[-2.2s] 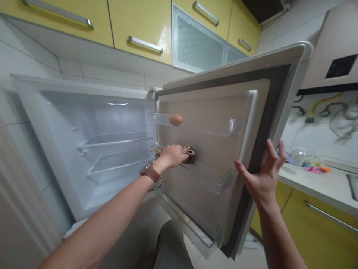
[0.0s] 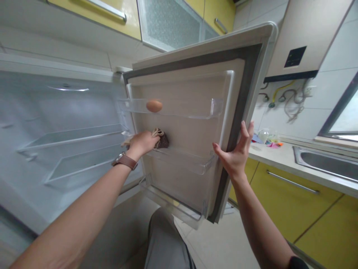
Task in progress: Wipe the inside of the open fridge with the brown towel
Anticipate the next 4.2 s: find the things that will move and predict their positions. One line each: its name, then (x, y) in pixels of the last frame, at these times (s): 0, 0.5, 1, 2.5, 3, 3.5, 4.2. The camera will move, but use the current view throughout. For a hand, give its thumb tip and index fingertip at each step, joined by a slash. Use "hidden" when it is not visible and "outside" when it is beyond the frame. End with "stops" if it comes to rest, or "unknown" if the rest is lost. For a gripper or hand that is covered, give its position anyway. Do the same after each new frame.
brown patterned towel: (157, 139) (131, 127) (179, 139) hidden hidden (198, 155) (141, 137)
white fridge door: (186, 136) (186, 134) (187, 138) (188, 137) (191, 141) (191, 134) (192, 134)
left hand: (159, 139)/(154, 144) (123, 116)/(127, 119) (189, 130)/(190, 135) (197, 146)/(196, 149) (169, 149)/(165, 153) (173, 150)/(172, 145) (142, 159)/(142, 143)

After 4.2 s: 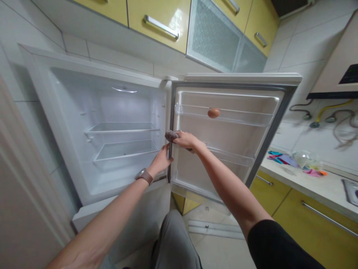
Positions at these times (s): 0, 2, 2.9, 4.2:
brown patterned towel: (175, 137) hidden (246, 209) (283, 147)
white fridge door: (223, 143) (213, 148) (218, 148) (220, 151)
left hand: (171, 158)/(172, 143) (191, 150)/(187, 149) stops

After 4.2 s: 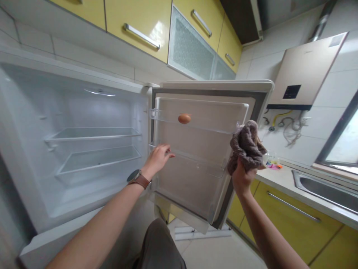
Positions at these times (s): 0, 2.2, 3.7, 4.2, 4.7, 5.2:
brown patterned towel: (247, 147) (243, 166) (222, 221) (219, 228) hidden hidden
right hand: (238, 155)/(242, 149) (236, 170)/(240, 161) (216, 228)/(215, 220) (213, 236)/(213, 226) unknown

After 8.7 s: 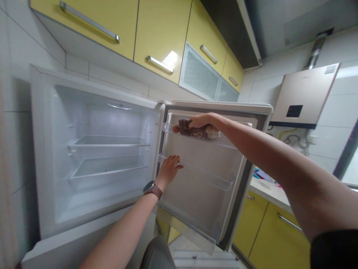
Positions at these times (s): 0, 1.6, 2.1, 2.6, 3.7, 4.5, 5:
brown patterned towel: (197, 129) hidden hidden hidden (191, 131) (249, 146) (231, 154)

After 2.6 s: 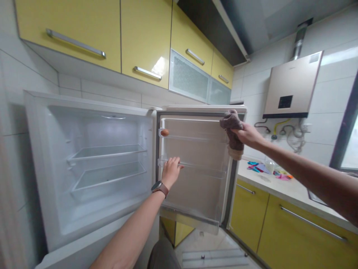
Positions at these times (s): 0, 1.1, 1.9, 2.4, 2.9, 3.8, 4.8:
brown patterned towel: hidden (182, 134) (237, 142) (222, 151) (183, 149) (150, 164) (131, 172)
left hand: (182, 166)/(180, 166) (180, 167)/(179, 165) (181, 167)/(179, 166) (181, 167)/(178, 166) (179, 167)/(177, 166) (129, 164)/(141, 163) (133, 169)/(133, 165)

